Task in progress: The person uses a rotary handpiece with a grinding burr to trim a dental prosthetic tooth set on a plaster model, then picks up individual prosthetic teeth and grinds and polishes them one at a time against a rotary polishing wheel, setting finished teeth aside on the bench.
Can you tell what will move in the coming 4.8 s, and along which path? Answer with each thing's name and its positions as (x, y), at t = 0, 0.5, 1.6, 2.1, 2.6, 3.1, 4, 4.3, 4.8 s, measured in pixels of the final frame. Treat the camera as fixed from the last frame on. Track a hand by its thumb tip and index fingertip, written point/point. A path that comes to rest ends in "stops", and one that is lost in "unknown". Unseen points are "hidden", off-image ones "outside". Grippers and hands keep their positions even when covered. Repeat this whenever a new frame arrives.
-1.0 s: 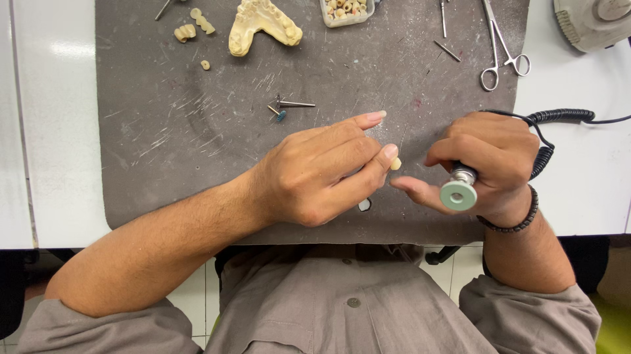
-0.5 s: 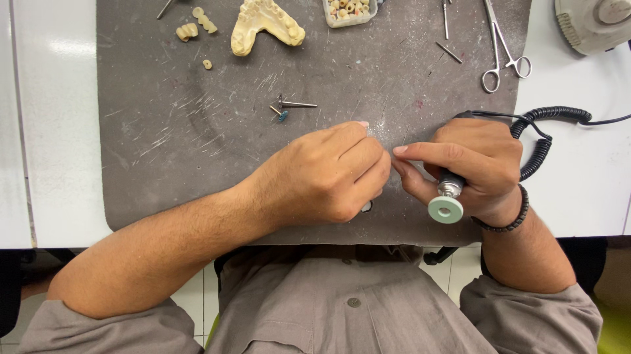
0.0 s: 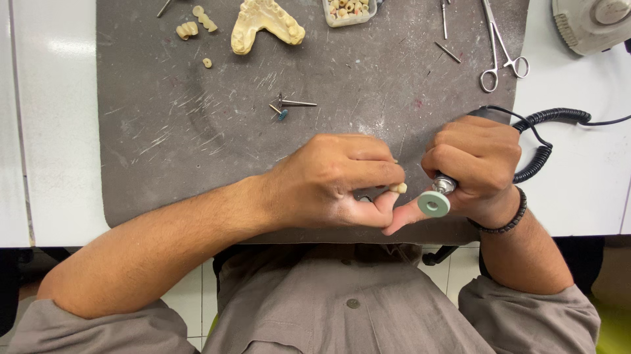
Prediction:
left hand: (390, 197)/(394, 185) (402, 207)/(392, 197) (400, 205)/(397, 195) (404, 207)/(398, 196) (403, 205)/(402, 198) stops
right hand: (387, 224)/(444, 175) (394, 199)/(438, 171) (390, 206)/(442, 171) (386, 200)/(440, 172) (391, 196)/(445, 170) (389, 194)/(441, 170) (384, 201)/(443, 170) (390, 201)/(443, 172) (384, 198)/(443, 169)

